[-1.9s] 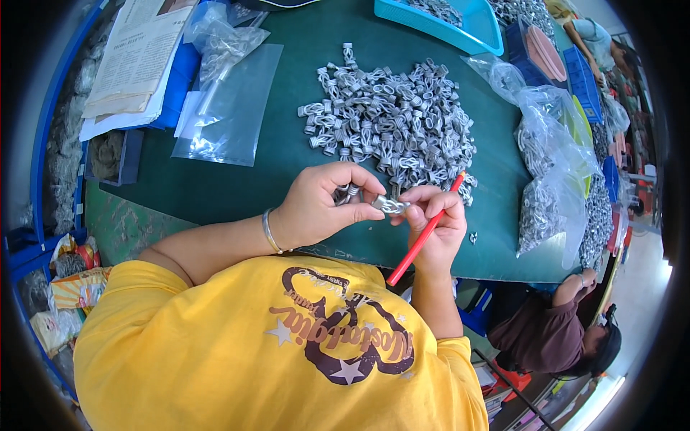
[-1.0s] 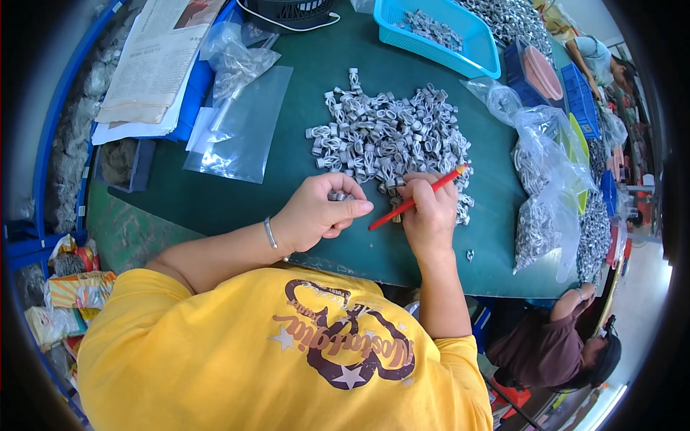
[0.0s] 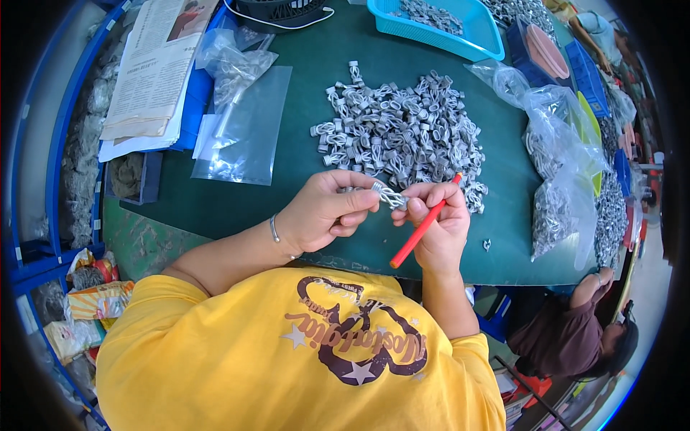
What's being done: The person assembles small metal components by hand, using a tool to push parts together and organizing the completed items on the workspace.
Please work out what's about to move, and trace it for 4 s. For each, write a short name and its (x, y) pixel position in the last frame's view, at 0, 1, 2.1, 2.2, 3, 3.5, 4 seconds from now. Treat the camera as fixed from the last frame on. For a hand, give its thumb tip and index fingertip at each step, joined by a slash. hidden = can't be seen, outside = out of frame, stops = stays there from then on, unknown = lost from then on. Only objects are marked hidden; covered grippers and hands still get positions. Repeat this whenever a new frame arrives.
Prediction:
red pencil: (427, 221) (419, 189) (418, 235) (409, 210) (415, 221) (419, 234) (386, 181)
bunch of gray metal links: (347, 191) (337, 195) (340, 197) (318, 189) (319, 187) (321, 188) (305, 186)
left hand: (370, 195)/(379, 190) (358, 181)/(359, 177) (338, 166)/(357, 162) (314, 156)/(333, 156) (352, 203)/(354, 181) (356, 201)/(360, 184) (336, 177)/(332, 179)
right hand: (413, 201)/(428, 197) (405, 186)/(413, 182) (384, 212)/(407, 221) (387, 203)/(399, 205) (393, 195)/(411, 200) (379, 218)/(412, 229) (380, 178)/(383, 176)

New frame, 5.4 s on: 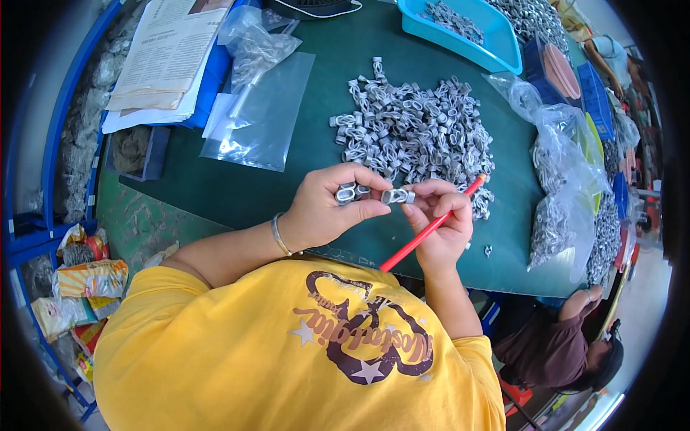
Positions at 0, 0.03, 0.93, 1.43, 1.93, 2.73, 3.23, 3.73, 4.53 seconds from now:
red pencil: (433, 225) (436, 226) (417, 204) (431, 216) (432, 222) (434, 198) (426, 200) (434, 188) hidden
bunch of gray metal links: (349, 192) (350, 192) (328, 188) (342, 183) (351, 193) (342, 128) (353, 155) (365, 178) (466, 333)
twisted gray metal link: (398, 196) (399, 195) (361, 180) hidden hidden hidden hidden hidden hidden
twisted gray metal link: hidden hidden hidden (391, 189) (394, 200) (396, 172) (392, 172) hidden hidden
left hand: (382, 209)/(384, 189) (381, 207)/(383, 187) (344, 160)/(357, 162) (369, 201)/(370, 177) (380, 208)/(381, 188) (386, 136)/(377, 124) (384, 160)/(380, 159) (414, 175)/(403, 152) (362, 178)/(365, 142)
right hand: (406, 208)/(434, 209) (407, 208)/(437, 209) (399, 193)/(411, 197) (411, 188)/(427, 199) (405, 204)/(426, 204) (415, 165)/(439, 163) (407, 169)/(426, 169) (414, 158)/(414, 154) (485, 329)/(480, 319)

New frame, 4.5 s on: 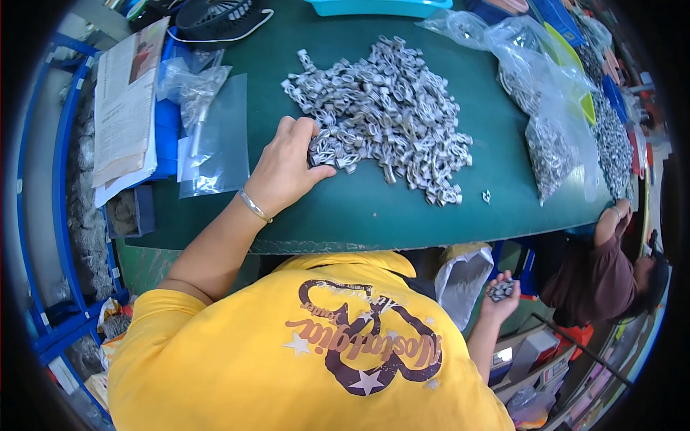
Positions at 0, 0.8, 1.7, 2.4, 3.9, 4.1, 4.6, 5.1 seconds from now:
red pencil: hidden (465, 209) (448, 237) (471, 223) (462, 237) (466, 246) (442, 251) (399, 201)
bunch of gray metal links: hidden hidden hidden hidden (366, 226) (371, 227) (360, 226) (308, 201)
twisted gray metal link: hidden (372, 190) (408, 208) (361, 227) hidden hidden hidden hidden
twisted gray metal link: hidden hidden hidden hidden (436, 203) (417, 226) (406, 223) hidden
left hand: (326, 168)/(314, 133) (369, 204)/(374, 190) (382, 217)/(387, 200) (383, 234)/(380, 224) (393, 237)/(391, 213) (399, 237)/(397, 214) (390, 232)/(389, 214) (337, 202)/(337, 191)
right hand: (518, 280)/(510, 271) (450, 198)/(463, 201) (416, 222)/(447, 227) (459, 204)/(469, 214) (449, 210)/(463, 222) (441, 225)/(457, 227) (413, 235)/(442, 239) (384, 192)/(397, 195)

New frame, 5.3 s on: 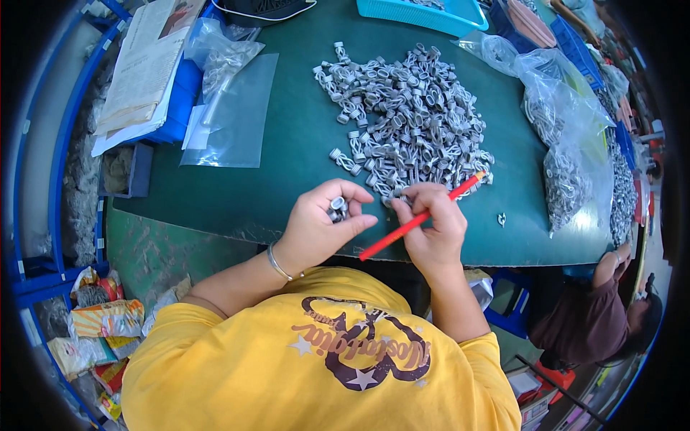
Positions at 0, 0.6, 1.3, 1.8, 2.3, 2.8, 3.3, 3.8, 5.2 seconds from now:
red pencil: (423, 215) (435, 239) (445, 218) (434, 222) (433, 244) (437, 241) (433, 219) (435, 223) (476, 252)
bunch of gray metal links: (337, 209) (345, 217) (338, 210) (354, 211) (354, 215) (348, 217) (341, 212) (344, 201) (348, 215)
twisted gray metal link: (397, 198) (393, 217) hidden hidden hidden hidden hidden hidden hidden
twisted gray metal link: hidden hidden hidden (402, 195) (388, 214) (394, 218) hidden hidden hidden
twisted gray metal link: hidden hidden hidden hidden hidden hidden hidden (400, 193) (389, 206)
left hand: (367, 221)/(366, 202) (380, 226)/(380, 207) (354, 193)/(355, 187) (384, 221)/(384, 196) (382, 227)/(382, 208) (378, 229)/(380, 209) (336, 186)/(352, 182) (372, 206)/(373, 187) (365, 195)/(371, 194)
right hand: (401, 201)/(418, 210) (408, 221)/(432, 225) (429, 202)/(441, 209) (413, 209)/(430, 215) (403, 224)/(423, 234) (407, 229)/(433, 225) (411, 209)/(429, 210) (413, 206)/(432, 207) (466, 234)/(470, 204)

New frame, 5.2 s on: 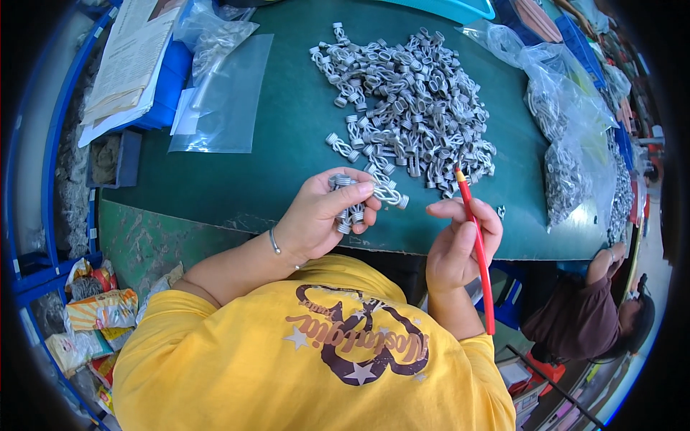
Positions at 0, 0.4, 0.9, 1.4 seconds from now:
red pencil: (479, 248) (460, 267) (454, 263) (473, 242)
right hand: (470, 229)/(475, 198) (422, 226)/(434, 228) (415, 219)/(423, 225) (439, 205)/(444, 198)

